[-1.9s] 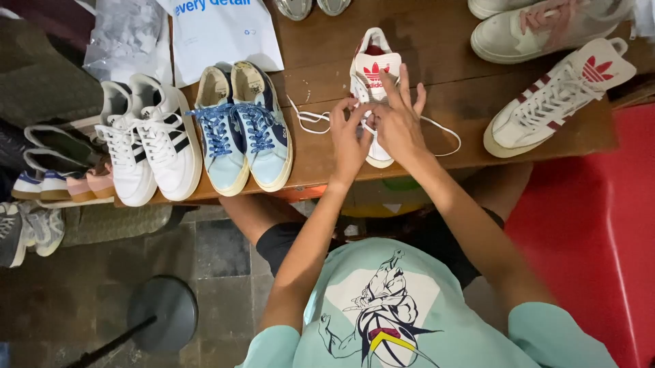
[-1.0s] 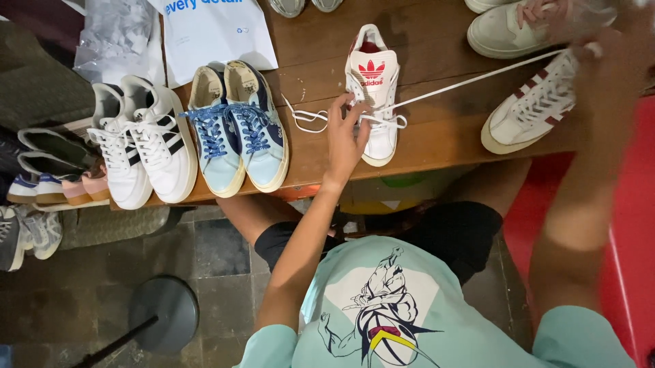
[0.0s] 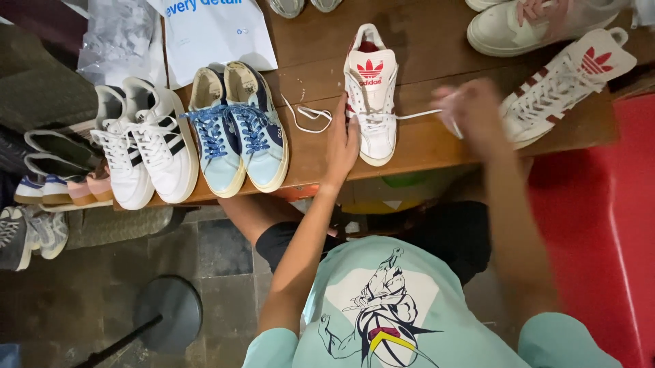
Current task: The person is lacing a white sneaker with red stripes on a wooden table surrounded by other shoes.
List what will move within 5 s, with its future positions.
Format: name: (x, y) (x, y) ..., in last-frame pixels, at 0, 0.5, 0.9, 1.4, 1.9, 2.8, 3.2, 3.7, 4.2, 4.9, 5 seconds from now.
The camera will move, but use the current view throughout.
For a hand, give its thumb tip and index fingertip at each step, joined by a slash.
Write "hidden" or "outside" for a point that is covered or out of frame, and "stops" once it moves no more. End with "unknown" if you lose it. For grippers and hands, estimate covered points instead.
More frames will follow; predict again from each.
white shoelace: (381, 119) (372, 127) (366, 126) (366, 127) (369, 127) (367, 126) stops
left hand: (352, 121)/(345, 95) (341, 132)/(339, 105) (380, 140)/(339, 113) (377, 140)/(336, 114) (375, 140)/(336, 115) (357, 106)/(356, 85) (377, 94)/(367, 104) (379, 91)/(370, 100) (343, 93)/(353, 89) (342, 154)/(338, 153) (342, 154)/(338, 154)
right hand: (436, 106)/(436, 104) (404, 106)/(400, 103) (380, 131)/(377, 118) (381, 126)/(381, 121) (394, 125)/(392, 116) (380, 117)/(381, 120) (381, 119)/(382, 122) (391, 110)/(388, 113) (425, 108)/(419, 95) (402, 116)/(396, 107) (388, 113)/(377, 96)

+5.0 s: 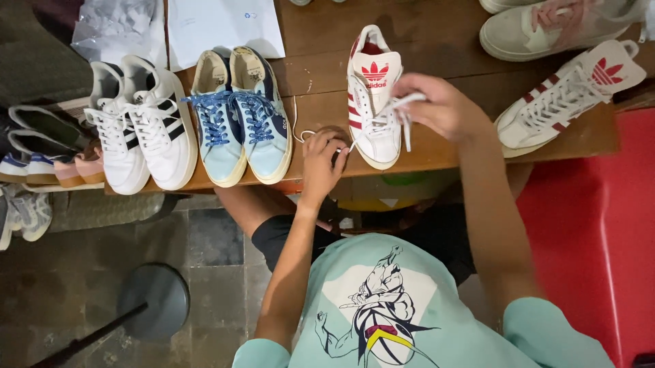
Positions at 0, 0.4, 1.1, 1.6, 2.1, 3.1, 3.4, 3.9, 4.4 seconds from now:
white shoelace: (381, 118) (349, 113) (351, 117) (386, 117) (374, 110) (360, 130) (356, 129) (360, 122) (365, 133)
left hand: (350, 149)/(346, 149) (348, 153)/(346, 151) (332, 118)/(345, 110) (375, 95)/(402, 117) (335, 119)/(339, 141) (286, 107)/(294, 125) (270, 112)/(284, 127) (273, 116)/(284, 134) (316, 154)/(317, 145)
right hand: (404, 110)/(394, 92) (309, 91)/(297, 61) (366, 118)/(363, 112) (466, 35)/(453, 38) (498, 37)/(499, 35) (449, 171)/(438, 168) (432, 163)/(426, 174) (434, 112)/(426, 110) (421, 105)/(417, 99)

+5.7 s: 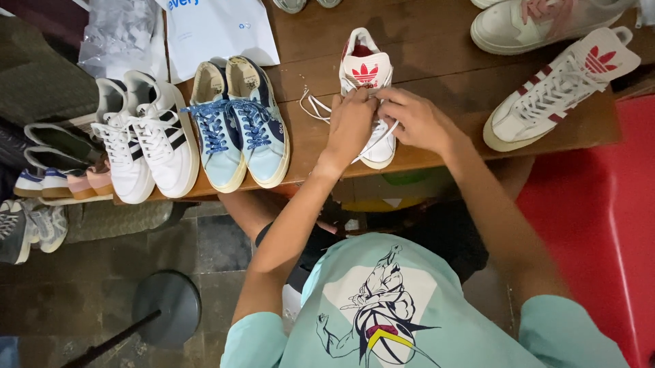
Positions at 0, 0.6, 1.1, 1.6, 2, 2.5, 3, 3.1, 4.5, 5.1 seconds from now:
white shoelace: (377, 131) (364, 122) (343, 114) (331, 117) (332, 120) (333, 124) (334, 123) (334, 121) (321, 135) (340, 120)
left hand: (370, 112)/(373, 113) (347, 110)/(351, 109) (228, 106)/(228, 107) (130, 133)/(129, 129) (102, 155)/(102, 149) (115, 161)/(114, 160) (115, 162)/(119, 165) (119, 164)/(119, 164) (85, 134)/(88, 136) (244, 120)/(248, 121)
right hand: (386, 119)/(389, 120) (393, 117)/(395, 118) (394, 120)/(396, 118) (391, 116)/(385, 116) (392, 116)/(379, 109) (380, 122)/(381, 120) (381, 117)/(383, 117) (380, 118)/(387, 118) (372, 131)/(360, 135) (393, 114)/(380, 101)

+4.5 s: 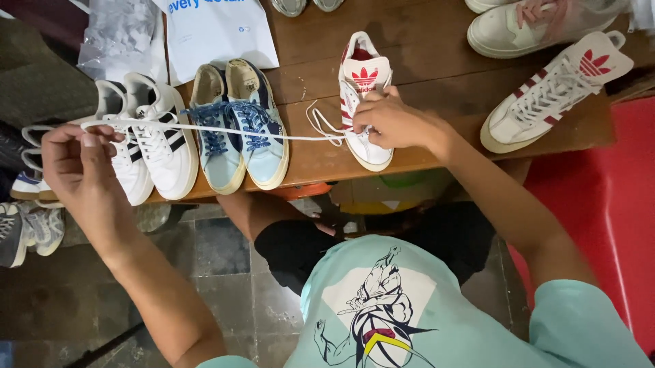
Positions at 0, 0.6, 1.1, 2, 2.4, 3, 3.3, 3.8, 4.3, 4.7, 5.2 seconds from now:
white shoelace: (322, 136) (341, 121) (370, 122) (365, 120) (366, 123) (367, 129) stops
left hand: (88, 134)/(91, 136) (246, 121)/(249, 122) (351, 136)/(357, 130) (366, 134)/(368, 127) (348, 129)/(352, 122) (334, 126)/(336, 123) (333, 127)/(335, 125) (334, 125)/(335, 124) (340, 123)/(341, 124) (346, 122)/(344, 122) (349, 124)/(346, 122)
right hand: (372, 133)/(360, 137) (394, 115)/(381, 102) (391, 90)/(385, 84) (377, 104)/(369, 98) (399, 121)/(390, 106) (407, 136)/(406, 117) (388, 125)/(391, 109) (391, 126)/(391, 109) stops

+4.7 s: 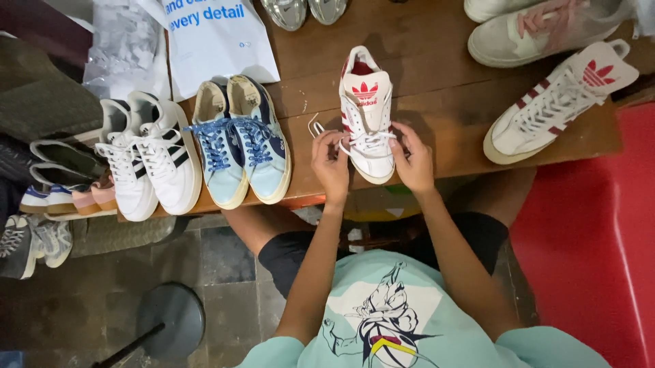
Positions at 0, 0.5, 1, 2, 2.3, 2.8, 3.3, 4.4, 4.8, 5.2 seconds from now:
left hand: (346, 136)/(344, 136) (349, 138)/(346, 136) (350, 138)/(350, 139) (354, 132)/(351, 131) (354, 134)/(355, 134) (354, 133)/(350, 134) (355, 131)/(349, 130) (360, 138)/(360, 134) (358, 142)/(359, 138) (341, 138)/(343, 132)
right hand: (392, 141)/(391, 123) (392, 144)/(392, 125) (398, 142)/(398, 124) (373, 134)/(366, 116) (366, 134)/(359, 133) (366, 125)/(362, 121) (361, 130)/(356, 125) (386, 118)/(385, 121) (389, 122)/(388, 117) (370, 127)/(371, 123)

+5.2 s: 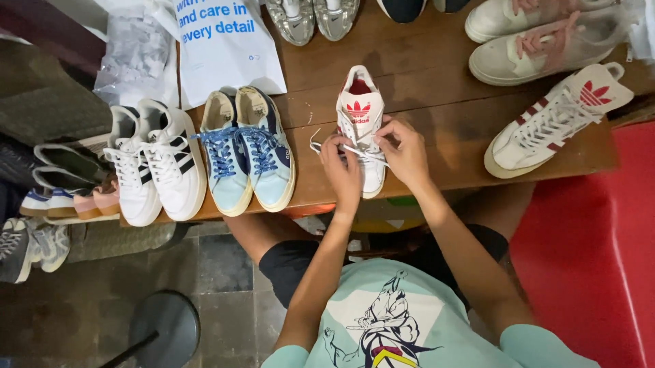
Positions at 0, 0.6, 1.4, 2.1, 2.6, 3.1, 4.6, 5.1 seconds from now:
left hand: (348, 149)/(349, 144) (348, 151)/(350, 146) (344, 151)/(349, 144) (334, 152)/(340, 140) (350, 134)/(355, 139) (357, 125)/(358, 129) (355, 147)/(361, 141) (351, 146)/(357, 141)
right hand: (376, 139)/(378, 136) (396, 134)/(398, 132) (543, 94)/(545, 93) (437, 135)/(430, 115) (381, 145)/(383, 141) (381, 143)/(384, 144) (377, 153)/(381, 146) (389, 143)/(390, 144)

